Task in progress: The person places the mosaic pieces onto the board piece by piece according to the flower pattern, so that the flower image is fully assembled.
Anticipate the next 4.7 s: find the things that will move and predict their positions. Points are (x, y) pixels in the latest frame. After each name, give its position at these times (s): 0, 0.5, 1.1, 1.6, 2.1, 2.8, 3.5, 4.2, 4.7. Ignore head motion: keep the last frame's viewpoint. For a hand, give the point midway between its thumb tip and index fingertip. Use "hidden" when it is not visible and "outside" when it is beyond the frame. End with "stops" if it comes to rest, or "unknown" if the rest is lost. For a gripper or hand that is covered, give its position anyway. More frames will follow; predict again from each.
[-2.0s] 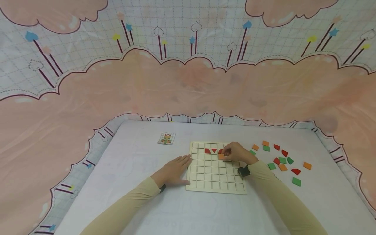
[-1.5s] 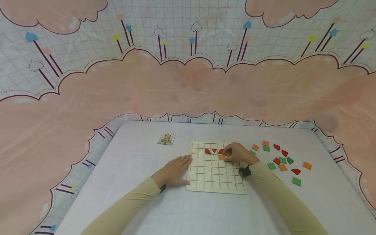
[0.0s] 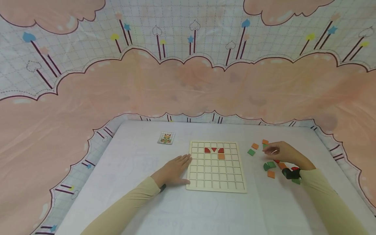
orange square tile: (282, 166) (282, 166) (282, 166) (282, 166) (282, 166) (280, 160) (258, 150) (236, 149) (224, 150)
right hand: (261, 155) (273, 161) (278, 166) (279, 167) (279, 168) (277, 162) (255, 151) (233, 149) (222, 150)

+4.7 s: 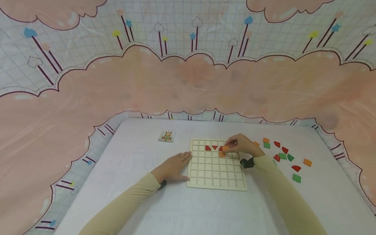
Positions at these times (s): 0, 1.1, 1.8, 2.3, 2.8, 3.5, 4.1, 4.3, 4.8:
orange square tile: (225, 148) (216, 153) stops
right hand: (223, 148) (212, 153) (213, 154) (217, 148) (243, 138) (254, 141) (252, 143) stops

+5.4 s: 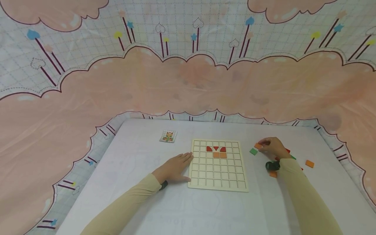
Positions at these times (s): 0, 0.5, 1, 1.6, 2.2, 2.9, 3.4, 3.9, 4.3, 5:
orange square tile: (258, 146) (259, 145) (256, 143) (233, 144) (213, 151) (210, 154) stops
right hand: (254, 147) (255, 147) (250, 144) (229, 145) (210, 152) (207, 154) (207, 155) (208, 153) (225, 146) (264, 138)

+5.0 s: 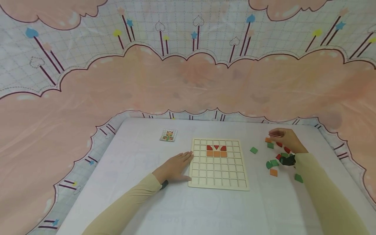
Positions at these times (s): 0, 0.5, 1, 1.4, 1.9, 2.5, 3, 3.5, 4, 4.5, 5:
orange square tile: (269, 140) (268, 140) (268, 140) (269, 140) (262, 136) (229, 150) (219, 158) stops
right hand: (264, 136) (266, 139) (266, 141) (265, 142) (259, 138) (227, 151) (215, 159) (215, 160) (215, 161) (225, 155) (258, 146)

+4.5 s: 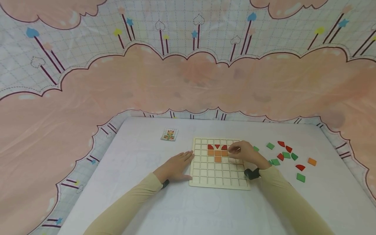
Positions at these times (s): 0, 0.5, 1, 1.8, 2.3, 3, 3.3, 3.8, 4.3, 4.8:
green quarter-circle tile: (294, 157) (294, 157) (294, 157) (294, 156) (294, 155) (294, 156) (292, 156) (293, 157) (294, 156) (267, 151)
right hand: (226, 154) (259, 145) (288, 151) (290, 159) (292, 156) (290, 158) (288, 159) (288, 160) (289, 159) (263, 152)

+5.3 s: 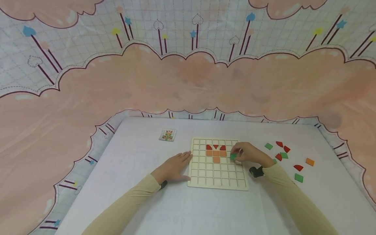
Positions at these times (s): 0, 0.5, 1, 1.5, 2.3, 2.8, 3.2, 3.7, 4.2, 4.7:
green quarter-circle tile: (233, 156) (225, 159) stops
green quarter-circle tile: (268, 164) (268, 164) (268, 164) (268, 164) (268, 164) (268, 164) (269, 164) (262, 160) stops
right hand: (229, 157) (220, 160) (221, 160) (220, 159) (241, 151) (270, 159) (264, 163) (257, 161) stops

